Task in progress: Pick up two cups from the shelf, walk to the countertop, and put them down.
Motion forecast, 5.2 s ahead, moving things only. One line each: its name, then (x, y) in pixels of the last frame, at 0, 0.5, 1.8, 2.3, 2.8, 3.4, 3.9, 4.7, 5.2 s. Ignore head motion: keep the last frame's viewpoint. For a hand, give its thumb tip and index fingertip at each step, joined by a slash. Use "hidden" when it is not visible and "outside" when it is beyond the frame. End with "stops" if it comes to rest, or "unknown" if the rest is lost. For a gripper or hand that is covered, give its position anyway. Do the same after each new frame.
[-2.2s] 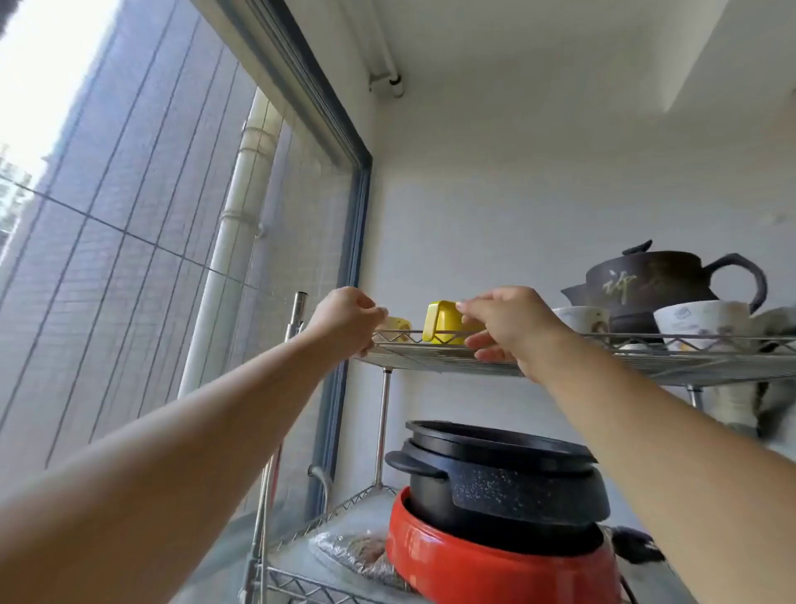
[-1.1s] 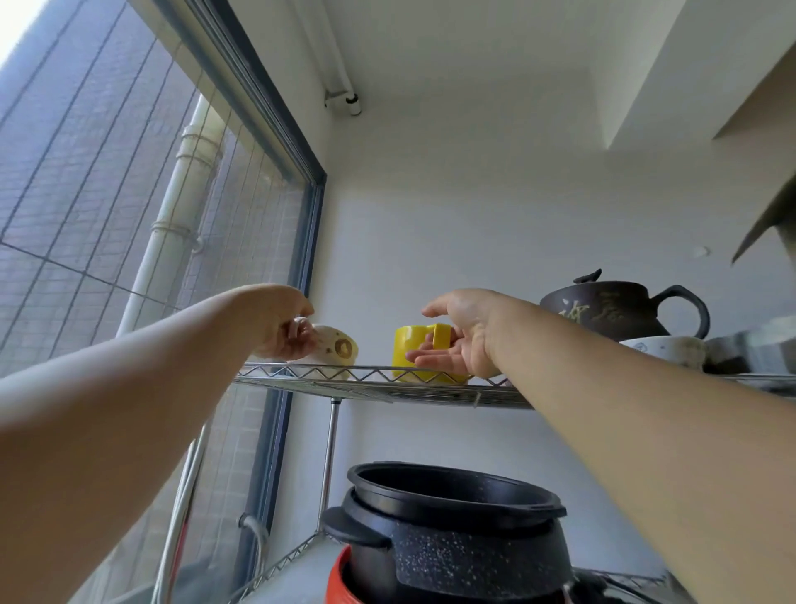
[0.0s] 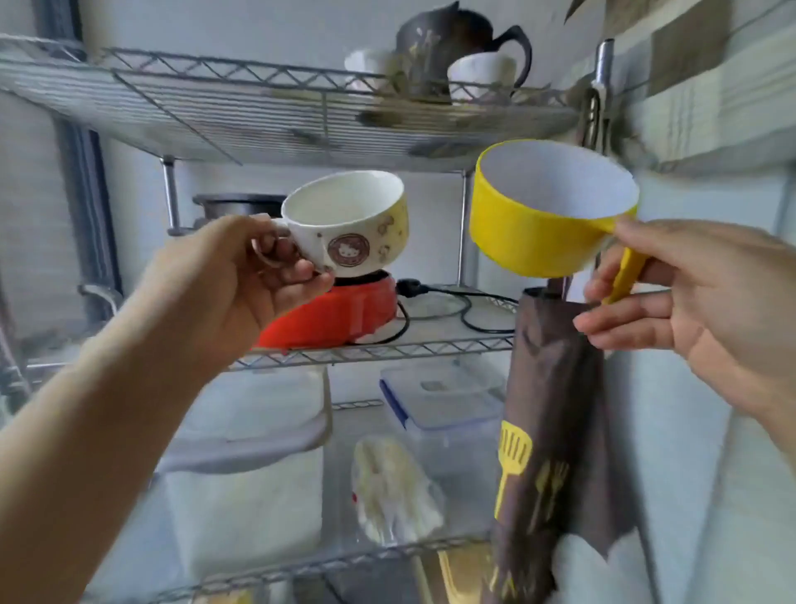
white cartoon cup with handle: (347, 222) (542, 523) outside outside hidden hidden hidden hidden hidden
yellow cup with handle: (551, 207) outside hidden hidden hidden hidden hidden hidden hidden
left hand: (278, 226)/(279, 242) (472, 510)/(479, 549) outside outside unknown
right hand: (618, 221)/(604, 279) outside unknown

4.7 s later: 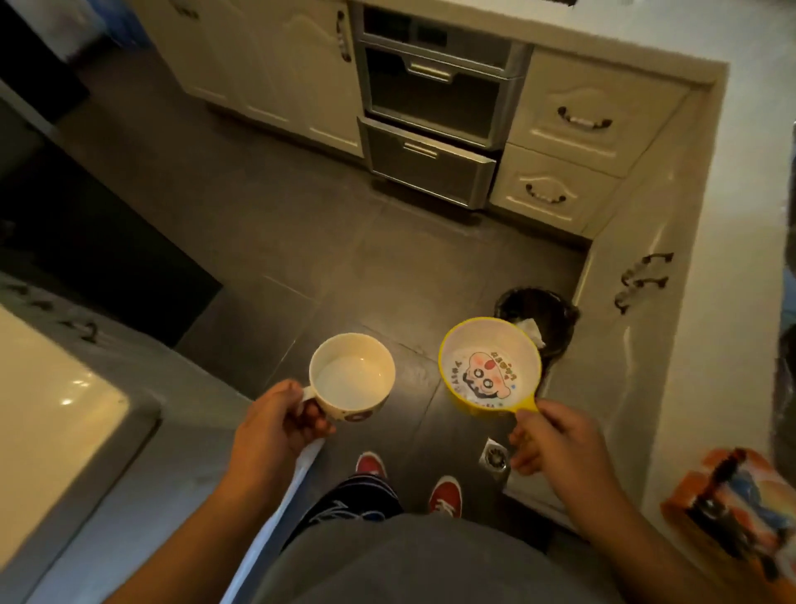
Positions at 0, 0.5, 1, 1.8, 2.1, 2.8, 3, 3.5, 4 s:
white cartoon cup with handle: (352, 376) (300, 211) (301, 92) (142, 30) outside outside outside outside outside
yellow cup with handle: (490, 365) (432, 212) (424, 128) (250, 38) (260, 22) outside outside outside outside
left hand: (298, 389)/(308, 408) (263, 226)/(267, 228) (270, 102)/(276, 100) (121, 48)/(126, 32) (115, 4)/outside outside outside outside outside
right hand: (519, 411)/(509, 430) (445, 216)/(442, 231) (432, 115)/(433, 126) (250, 11)/(251, 15) outside outside outside outside outside

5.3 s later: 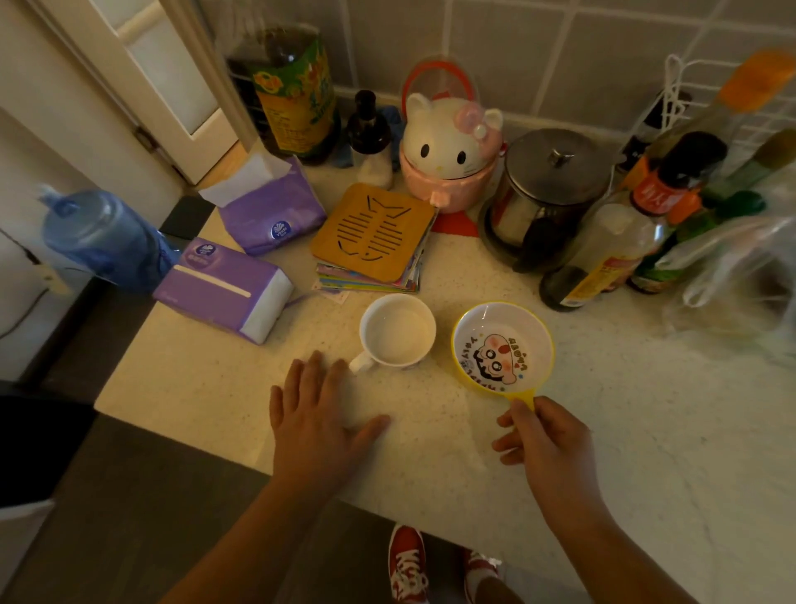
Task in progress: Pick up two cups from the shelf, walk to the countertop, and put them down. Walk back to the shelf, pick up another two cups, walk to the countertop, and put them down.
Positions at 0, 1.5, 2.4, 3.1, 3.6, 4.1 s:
left hand: (384, 413)/(340, 354) outside outside outside unknown
right hand: (514, 402)/(501, 421) outside outside unknown

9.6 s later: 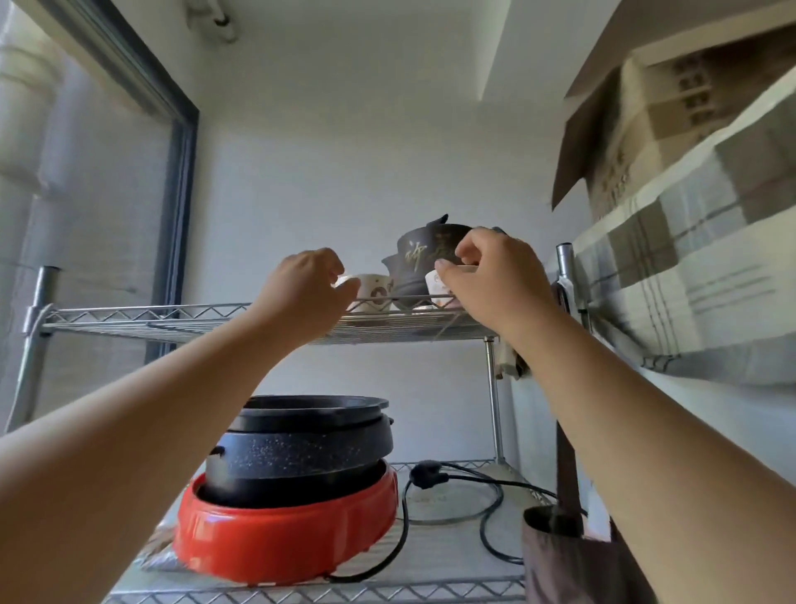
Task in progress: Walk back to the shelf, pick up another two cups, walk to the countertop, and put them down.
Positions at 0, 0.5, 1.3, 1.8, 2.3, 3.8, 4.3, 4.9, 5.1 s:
white cup with round pink emblem: (368, 294) (374, 293) (353, 246) (221, 406) outside hidden hidden hidden hidden
white cup with orange cartoon print: (444, 288) (453, 287) (445, 239) (355, 357) outside hidden hidden hidden hidden
left hand: (353, 277)/(340, 272) (386, 287)/(346, 298) (377, 234)/(367, 238) (232, 396)/(254, 374) outside unknown
right hand: (438, 259)/(456, 258) (428, 278)/(478, 282) (413, 235)/(428, 228) (337, 352)/(344, 321) outside unknown

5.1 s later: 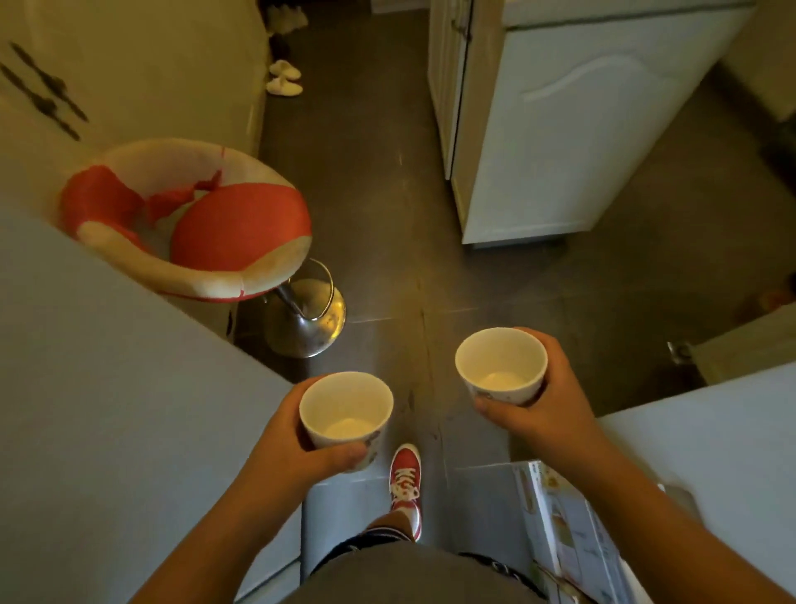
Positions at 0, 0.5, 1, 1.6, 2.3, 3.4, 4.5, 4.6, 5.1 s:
white cup with round pink emblem: (347, 416) (531, 221) (644, 125) (730, 41) outside outside outside outside outside
white cup with orange cartoon print: (501, 367) (653, 293) (727, 191) outside outside outside outside outside outside
left hand: (369, 443)/(334, 377) (544, 238)/(526, 202) (647, 139)/(641, 110) (733, 45)/(731, 39) outside outside outside outside outside
right hand: (475, 401)/(509, 333) (610, 310)/(666, 268) (684, 206)/(746, 177) (765, 116)/outside outside outside outside outside outside

